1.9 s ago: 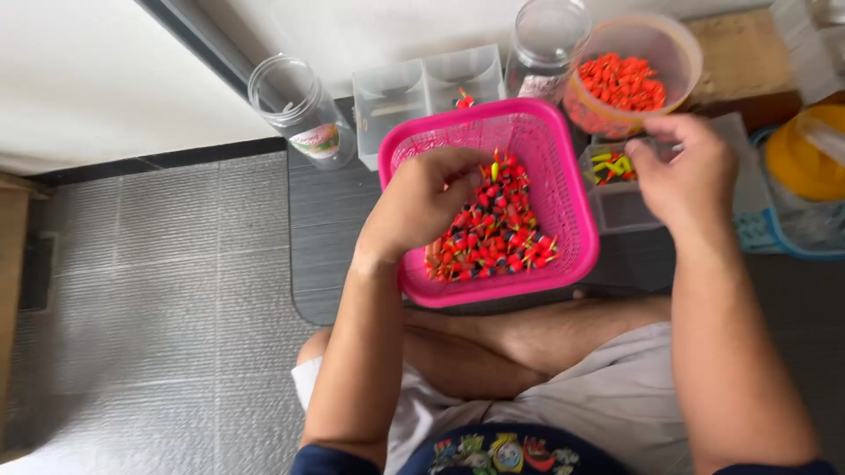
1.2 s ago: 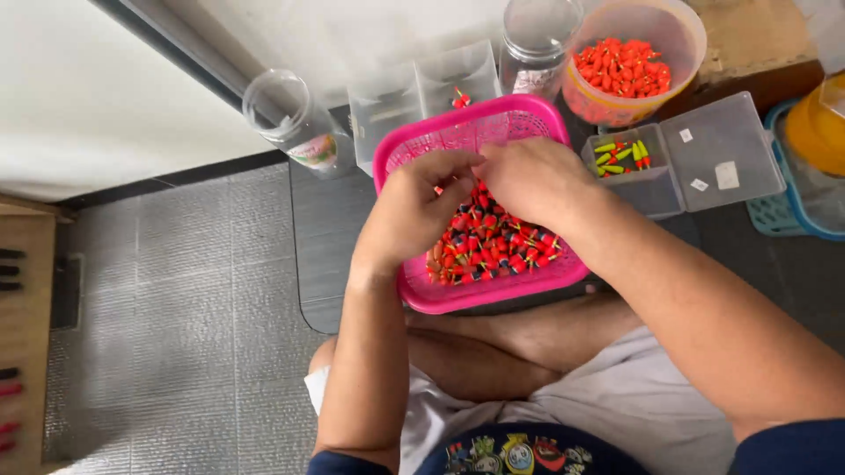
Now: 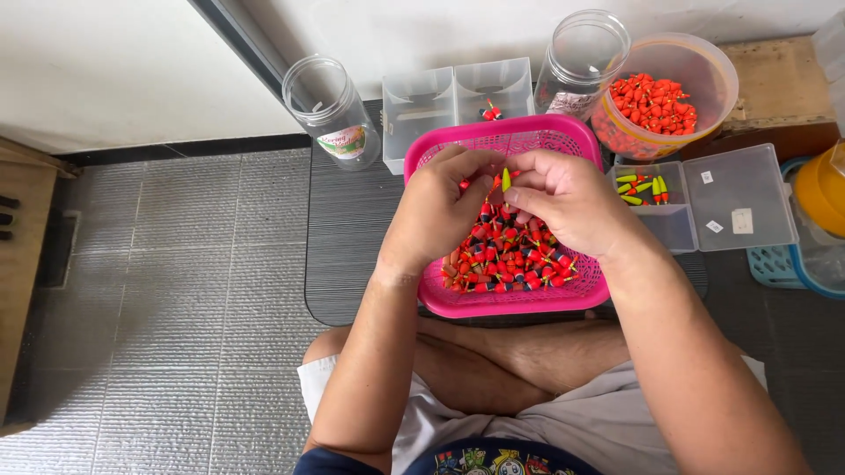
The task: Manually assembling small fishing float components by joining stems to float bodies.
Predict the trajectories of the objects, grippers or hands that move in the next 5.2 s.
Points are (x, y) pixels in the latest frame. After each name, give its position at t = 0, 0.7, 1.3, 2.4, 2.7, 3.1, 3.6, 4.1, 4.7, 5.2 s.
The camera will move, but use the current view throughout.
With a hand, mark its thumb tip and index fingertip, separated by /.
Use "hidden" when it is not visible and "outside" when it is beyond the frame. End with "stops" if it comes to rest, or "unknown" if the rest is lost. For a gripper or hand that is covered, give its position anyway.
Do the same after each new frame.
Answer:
neon yellow float: (506, 181) (507, 181) (508, 177) (507, 177) (504, 180) (504, 170) (668, 176) (657, 186) stops
left hand: (487, 181)/(502, 158) (486, 184)/(509, 167) (482, 182)/(501, 156) (484, 184)/(500, 158) (483, 180)/(498, 154) (483, 184)/(498, 156) (484, 181)/(495, 153) (464, 172)/(485, 141) (460, 171)/(480, 133) (440, 167)/(441, 127)
right hand: (510, 201)/(499, 173) (507, 194)/(504, 175) (517, 189)/(510, 168) (512, 192)/(505, 170) (513, 194)/(505, 174) (513, 185)/(508, 161) (674, 189)/(678, 173) (504, 204)/(499, 206) (484, 208)/(475, 208) (490, 235)/(503, 226)

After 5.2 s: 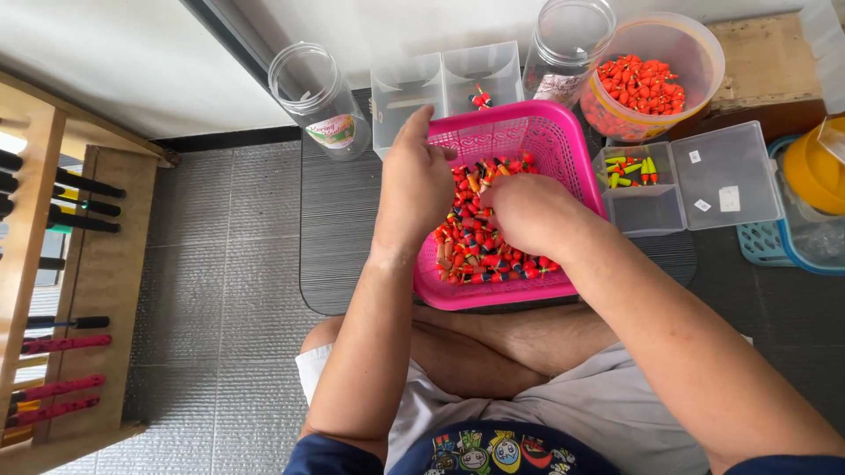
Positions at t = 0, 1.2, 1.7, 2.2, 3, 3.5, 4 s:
cream float with orange band: hidden hidden (493, 190) (509, 154) (474, 161) (398, 101) (402, 119)
left hand: (428, 153)/(428, 112) (467, 176)/(490, 136) (483, 179)/(496, 158) (485, 172)/(492, 168) (469, 169)/(471, 167) (393, 115)/(393, 123) (367, 97)/(380, 120)
right hand: (483, 221)/(496, 212) (508, 185)/(503, 168) (499, 186)/(496, 160) (540, 133)/(529, 113) (584, 218)/(543, 177) (582, 202)/(547, 160) (576, 195)/(545, 158)

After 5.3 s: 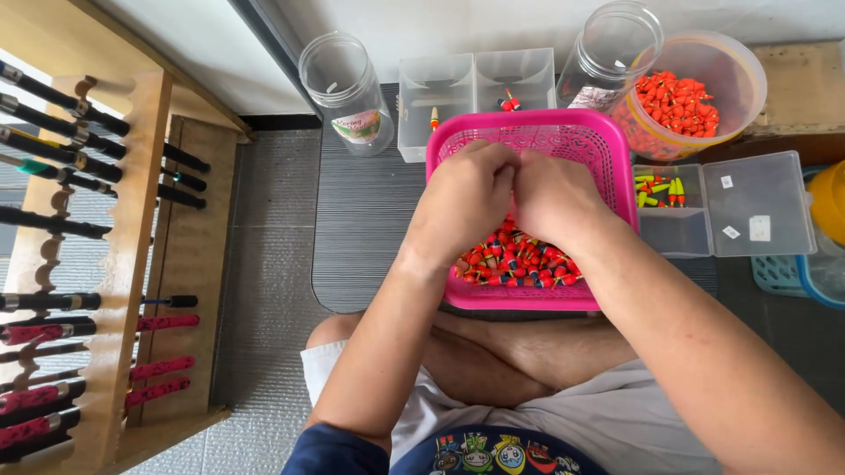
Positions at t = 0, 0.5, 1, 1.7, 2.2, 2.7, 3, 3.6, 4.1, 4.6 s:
cream float with orange band: hidden (520, 162) (531, 142) (532, 143) (450, 85) (450, 119) stops
left hand: (505, 170)/(519, 168) (491, 169)/(505, 155) (516, 166)/(522, 161) (521, 168)/(522, 167) (459, 114)/(469, 116) (434, 105)/(421, 92) (499, 192)/(500, 195) (505, 191)/(498, 189) (527, 183)/(528, 174) (495, 182)/(499, 181)
right hand: (516, 194)/(517, 195) (517, 177)/(523, 151) (536, 151)/(534, 134) (538, 142)/(544, 120) (593, 147)/(562, 110) (595, 151)/(566, 116) (577, 152)/(560, 119) (575, 156)/(569, 117) (543, 164)/(531, 141) (554, 188)/(538, 181)

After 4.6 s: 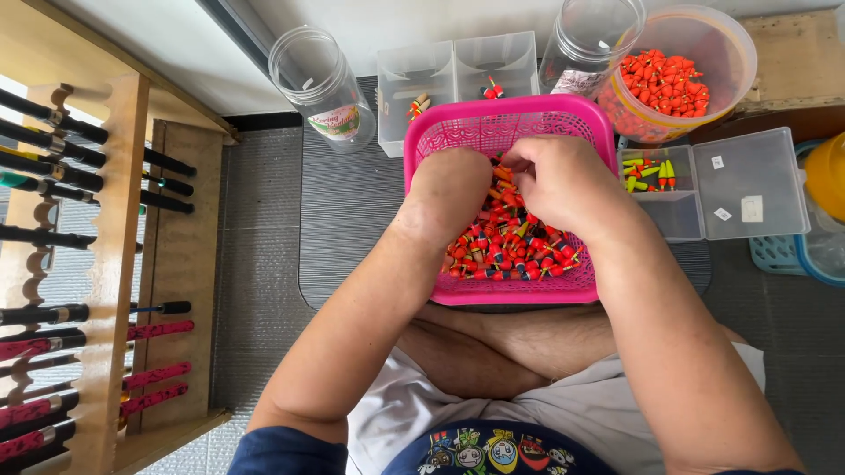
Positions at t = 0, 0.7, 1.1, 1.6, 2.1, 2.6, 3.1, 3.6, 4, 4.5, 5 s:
pink plastic basket: (508, 201) (508, 201) (508, 201) (508, 201) (508, 201) (508, 201) (523, 211) (504, 202) stops
orange float with black tip: hidden (522, 131) (523, 129) (515, 116) (441, 58) (434, 60) (525, 122) (511, 121) (466, 78) (456, 75) (322, 71)
left hand: (470, 175)/(474, 174) (503, 159)/(510, 150) (496, 157)/(504, 152) (493, 149)/(494, 143) (450, 97)/(457, 89) (443, 96)/(446, 92) (479, 129)/(484, 104) (496, 145)/(495, 140) (467, 105)/(465, 109) (460, 105)/(455, 106) (333, 99)/(332, 95)
right hand: (525, 179)/(510, 173) (526, 134)/(525, 115) (529, 128)/(531, 116) (574, 89)/(554, 89) (582, 98)/(585, 78) (539, 125)/(536, 108) (527, 127)/(528, 117) (516, 122)/(519, 111) (516, 190)/(505, 166) (473, 237)/(473, 211) (475, 243)/(477, 217)

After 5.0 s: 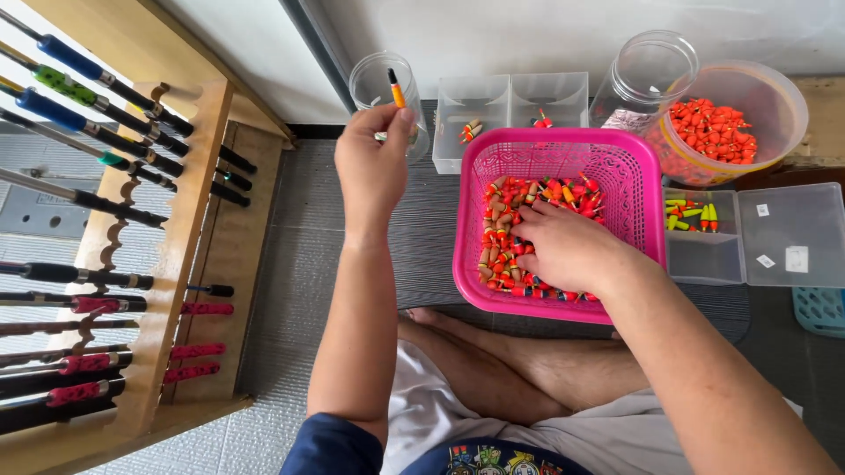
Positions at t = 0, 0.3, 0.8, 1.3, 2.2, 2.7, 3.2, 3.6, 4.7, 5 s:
orange float with black tip: (396, 90) (358, 67) (392, 104) (422, 136) stops
left hand: (407, 115)/(405, 111) (357, 95)/(359, 97) (420, 111)/(417, 102) (506, 182)/(522, 168) (509, 177)/(528, 165) (507, 168)/(519, 162) (532, 173)/(534, 169) (535, 177)/(539, 170) (531, 183)/(535, 164) (532, 189)/(535, 173)
right hand: (518, 262)/(521, 237) (524, 263)/(518, 236) (566, 206)/(553, 202) (572, 195)/(557, 195) (546, 236)/(541, 225) (554, 182)/(548, 180) (566, 168)/(561, 164) (572, 170)/(569, 172) (562, 176)/(565, 155) (555, 190)/(556, 165)

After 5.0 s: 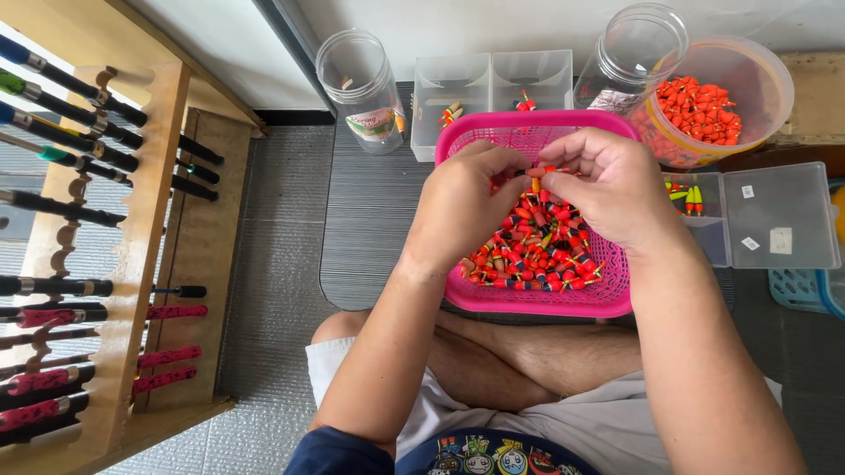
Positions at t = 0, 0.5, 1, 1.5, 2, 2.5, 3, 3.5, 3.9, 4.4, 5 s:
pink plastic basket: (539, 214) (541, 218) (571, 231) (564, 228) (549, 229) stops
slim red float with dark tip: (536, 172) (606, 180) (692, 190) (637, 195) (625, 200) (629, 192) (741, 216) (698, 264) stops
left hand: (523, 183)/(526, 166) (498, 162)/(503, 138) (469, 222)/(512, 178) (476, 202)/(518, 167) (507, 196)/(546, 159) (520, 192)/(551, 159) (537, 196)/(563, 170) (535, 184)/(558, 155) (531, 179)/(549, 148) (525, 190)/(543, 159) (527, 183)/(540, 163)
right hand: (545, 182)/(546, 155) (547, 181)/(540, 168) (685, 211)/(692, 182) (627, 203)/(627, 191) (618, 204)/(617, 189) (627, 197)/(633, 175) (749, 226)/(754, 216) (717, 229)/(726, 218) (544, 206)/(540, 208) (521, 226)/(534, 215) (550, 172)/(548, 156)

